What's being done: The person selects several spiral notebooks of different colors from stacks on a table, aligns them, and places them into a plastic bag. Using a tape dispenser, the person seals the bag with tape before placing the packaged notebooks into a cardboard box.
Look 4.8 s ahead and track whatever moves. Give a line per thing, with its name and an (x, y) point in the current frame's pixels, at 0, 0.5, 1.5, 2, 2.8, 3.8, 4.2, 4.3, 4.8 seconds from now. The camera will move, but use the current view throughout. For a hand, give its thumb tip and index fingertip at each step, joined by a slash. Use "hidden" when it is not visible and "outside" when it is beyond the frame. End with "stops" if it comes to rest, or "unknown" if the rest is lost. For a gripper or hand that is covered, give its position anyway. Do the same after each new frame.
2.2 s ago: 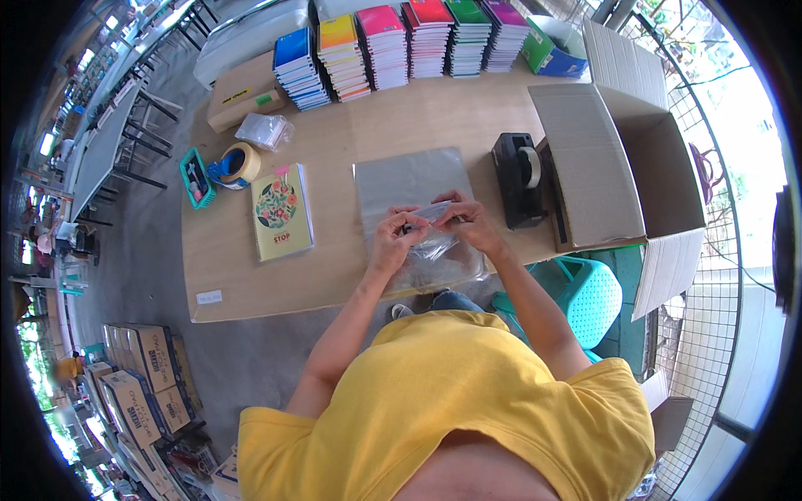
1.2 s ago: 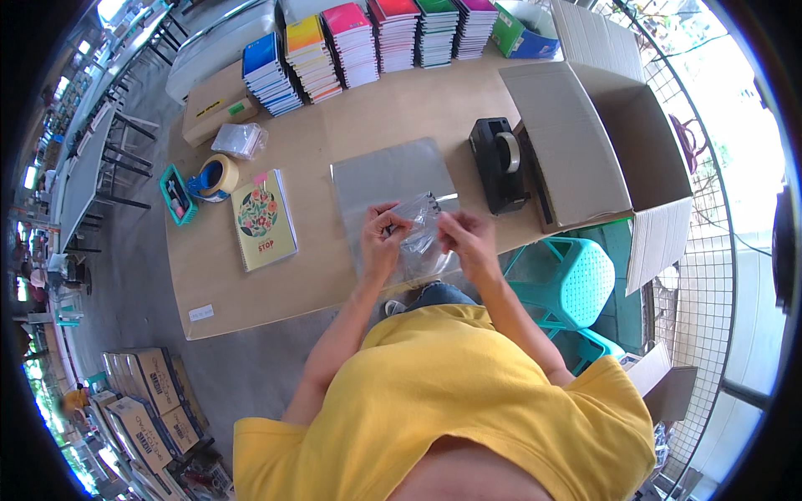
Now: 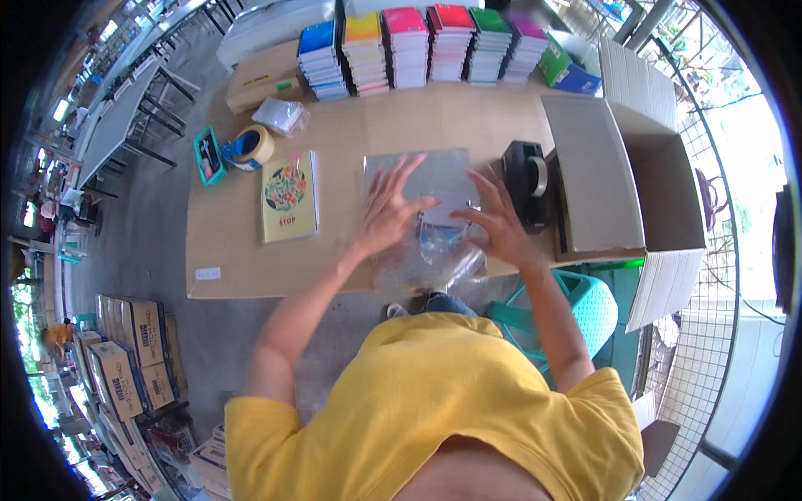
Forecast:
left hand: (413, 225)/(430, 181) (449, 243)/(428, 194) (413, 263)/(453, 234) (448, 251)/(450, 225) (445, 235)/(431, 214) (444, 227)/(445, 221) (443, 226)/(443, 223) (445, 228)/(444, 226) (448, 233)/(447, 233)
right hand: (469, 227)/(469, 199) (448, 251)/(458, 194) (462, 220)/(460, 216) (450, 232)/(448, 176) (450, 211)/(449, 200) (548, 211)/(551, 216) (544, 236)/(542, 237) (528, 248)/(525, 249) (460, 237)/(463, 256)

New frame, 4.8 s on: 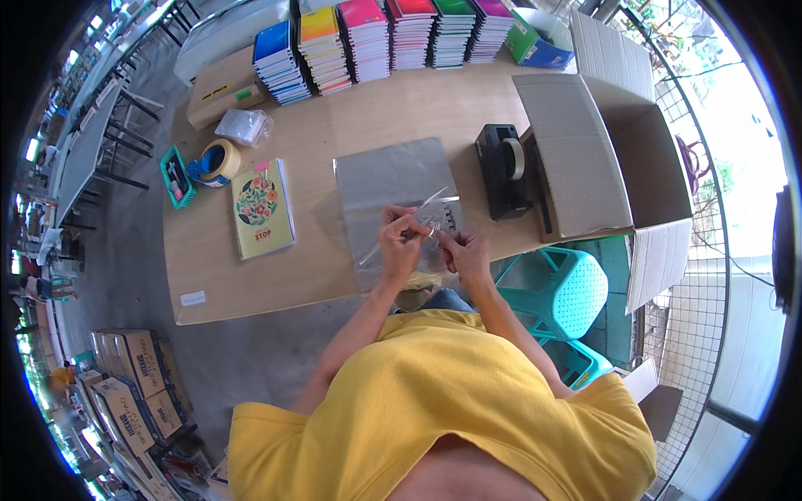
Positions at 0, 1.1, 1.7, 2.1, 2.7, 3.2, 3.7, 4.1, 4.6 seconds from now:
plastic-wrapped notebook bundle: (430, 225) (666, 170) (606, 157) hidden hidden hidden hidden hidden hidden
blue spiral notebook: (272, 41) (272, 41) (272, 41) (272, 41) (272, 41) (261, 36) (258, 102) (279, 108) (313, 84)
yellow spiral notebook: (317, 25) (317, 25) (317, 25) (317, 25) (317, 25) (317, 25) (308, 26) (313, 29) (290, 51)
left hand: (425, 229)/(424, 229) (388, 270)/(387, 224) (395, 274)/(394, 228) (403, 268)/(403, 226) (267, 55)/(290, 38) (266, 27)/(272, 15) (244, 102)/(243, 100) (268, 108)/(265, 104) (265, 85)/(284, 74)
right hand: (438, 231)/(443, 249) (680, 204)/(689, 161) (614, 189)/(609, 148) (551, 31)/(534, 13) (340, 37)/(347, 34) (318, 30)/(327, 16) (313, 26)/(299, 24) (328, 32)/(299, 39) (305, 38)/(308, 25)

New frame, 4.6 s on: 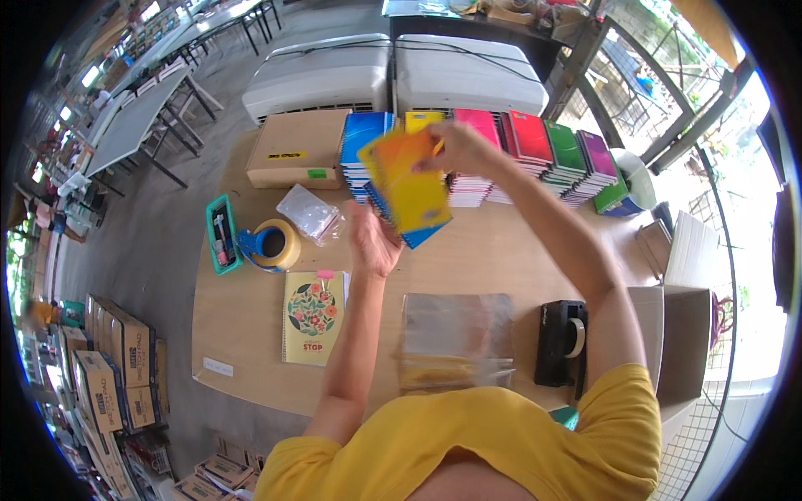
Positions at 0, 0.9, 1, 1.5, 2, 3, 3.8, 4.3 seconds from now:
blue spiral notebook: (419, 225) (453, 240) (466, 251) (476, 262) (465, 262) (493, 283) (495, 288) (496, 291)
yellow spiral notebook: (406, 179) (429, 224) (442, 244) (460, 278) (452, 275) (471, 298) (480, 292) (470, 303)
pink spiral notebook: (477, 129) (467, 157) (451, 198) (454, 241) (441, 236) (447, 238) (442, 236) (453, 241)
red spiral notebook: (529, 135) (529, 135) (529, 135) (529, 135) (528, 143) (475, 252) (469, 249) (475, 275)
green spiral notebook: (564, 145) (564, 145) (564, 145) (564, 145) (564, 145) (563, 142) (502, 223) (496, 252)
left hand: (362, 201)/(384, 188) (400, 217)/(423, 207) (403, 220)/(428, 211) (443, 238)/(446, 232) (437, 232)/(435, 222) (465, 258)/(468, 246) (472, 250)/(455, 236) (459, 251)/(473, 249)
right hand: (423, 159)/(427, 137) (473, 167)/(482, 158) (470, 190)/(483, 175) (529, 137)/(546, 133) (537, 125)/(540, 124) (553, 146)/(556, 146) (515, 249)/(517, 219) (531, 270)/(517, 252)

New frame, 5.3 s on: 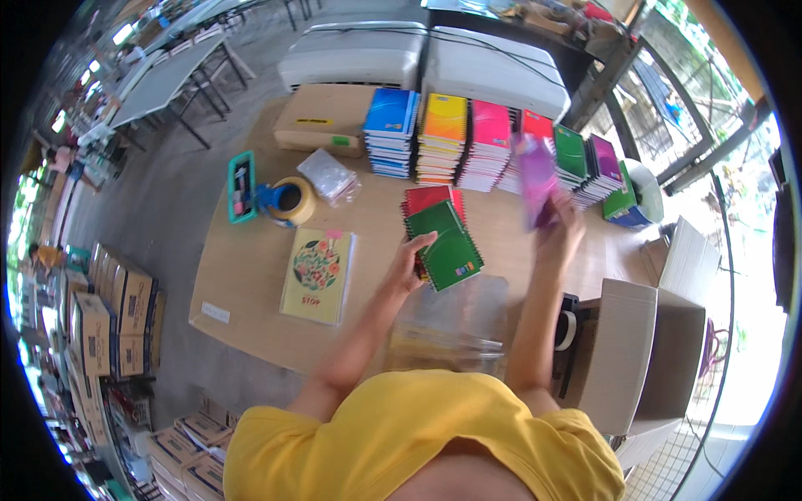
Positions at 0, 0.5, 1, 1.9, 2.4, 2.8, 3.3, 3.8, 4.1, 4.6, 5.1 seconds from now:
blue spiral notebook: (474, 311) (459, 337) (486, 350) (462, 352) (462, 345) (463, 338) (468, 342) (447, 340) (445, 343) stops
green spiral notebook: (445, 245) (474, 279) (502, 312) hidden hidden hidden hidden hidden hidden hidden hidden
purple spiral notebook: (538, 179) (501, 350) hidden hidden hidden hidden hidden hidden hidden hidden hidden
left hand: (429, 239)/(436, 230) (443, 375)/(470, 347) (474, 365)/(474, 302) (452, 365)/(451, 304) (459, 355)/(457, 305) (464, 351)/(454, 305) (422, 363)/(387, 313) (419, 359)/(387, 306) (418, 359)/(388, 306) (417, 359)/(388, 307) (416, 369)/(393, 329)
right hand: (553, 198)/(556, 193) (507, 322)/(479, 310) (481, 350)/(509, 308) (457, 354)/(488, 315) (454, 345)/(484, 311) (456, 345)/(482, 312) (470, 328)/(477, 303) (430, 331)/(446, 307) (428, 336)/(444, 313) (429, 334)/(442, 308) (437, 323)/(451, 295)

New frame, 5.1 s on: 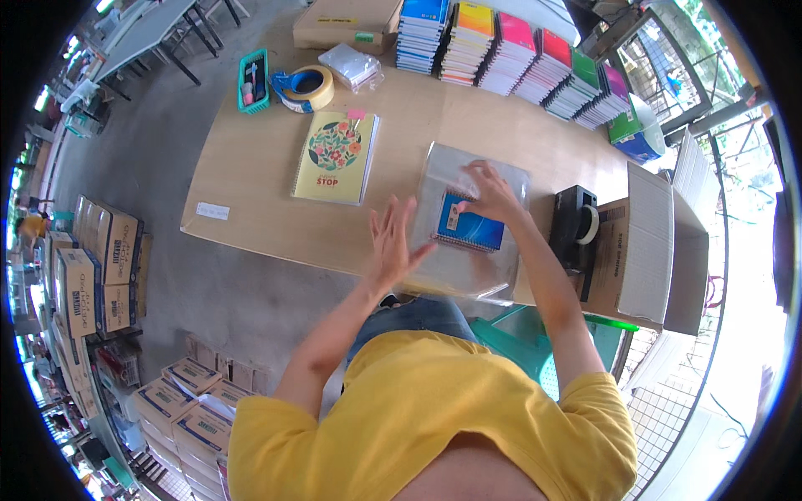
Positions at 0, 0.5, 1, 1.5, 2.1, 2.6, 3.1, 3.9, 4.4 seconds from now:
left hand: (439, 256)/(416, 207) (444, 264)/(447, 247) (467, 237)/(474, 217) (478, 267)/(490, 237) (471, 278)/(487, 243) (472, 276)/(488, 244) (473, 271)/(489, 240) (473, 265)/(481, 227) (475, 268)/(481, 230)
right hand: (459, 204)/(471, 177) (485, 286)/(490, 279) (513, 225)/(515, 226) (506, 220)/(508, 223) (460, 184)/(469, 202) (481, 174)/(486, 170) (483, 164)/(481, 167) (476, 178)/(471, 174) (474, 211)/(465, 206)

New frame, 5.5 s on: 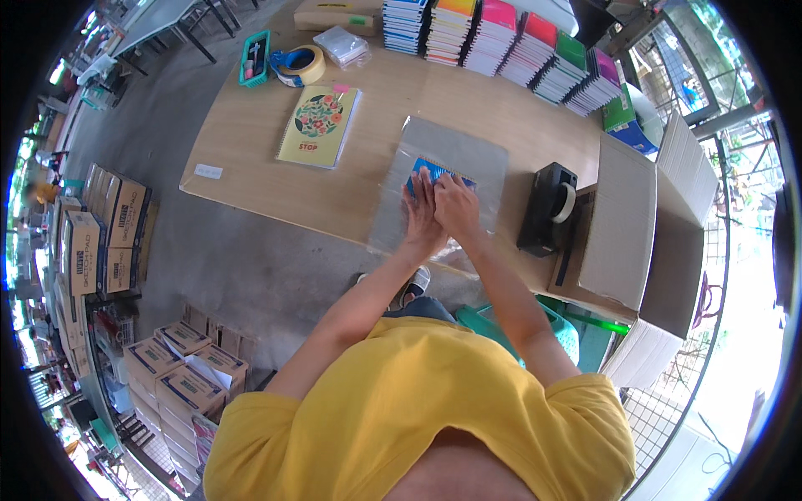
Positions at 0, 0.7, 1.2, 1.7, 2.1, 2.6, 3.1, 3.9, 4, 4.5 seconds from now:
piece of clear tape: hidden hidden hidden hidden (496, 184) (444, 190) hidden hidden hidden hidden
left hand: (448, 216)/(440, 180) (425, 212)/(437, 191) (422, 210)/(435, 192) (422, 210)/(436, 191) (421, 209)/(434, 192) (425, 210)/(439, 193) (427, 211)/(437, 190) (424, 220)/(436, 189) (426, 233)/(435, 199) (387, 264)/(407, 243)
right hand: (440, 198)/(439, 190) (465, 213)/(455, 191) (487, 240)/(483, 230) (550, 248)/(548, 249) (493, 198)/(487, 208) (445, 189)/(443, 184) (444, 200)/(469, 169) (445, 211)/(477, 165) (446, 217)/(472, 170) (477, 308)/(465, 287)

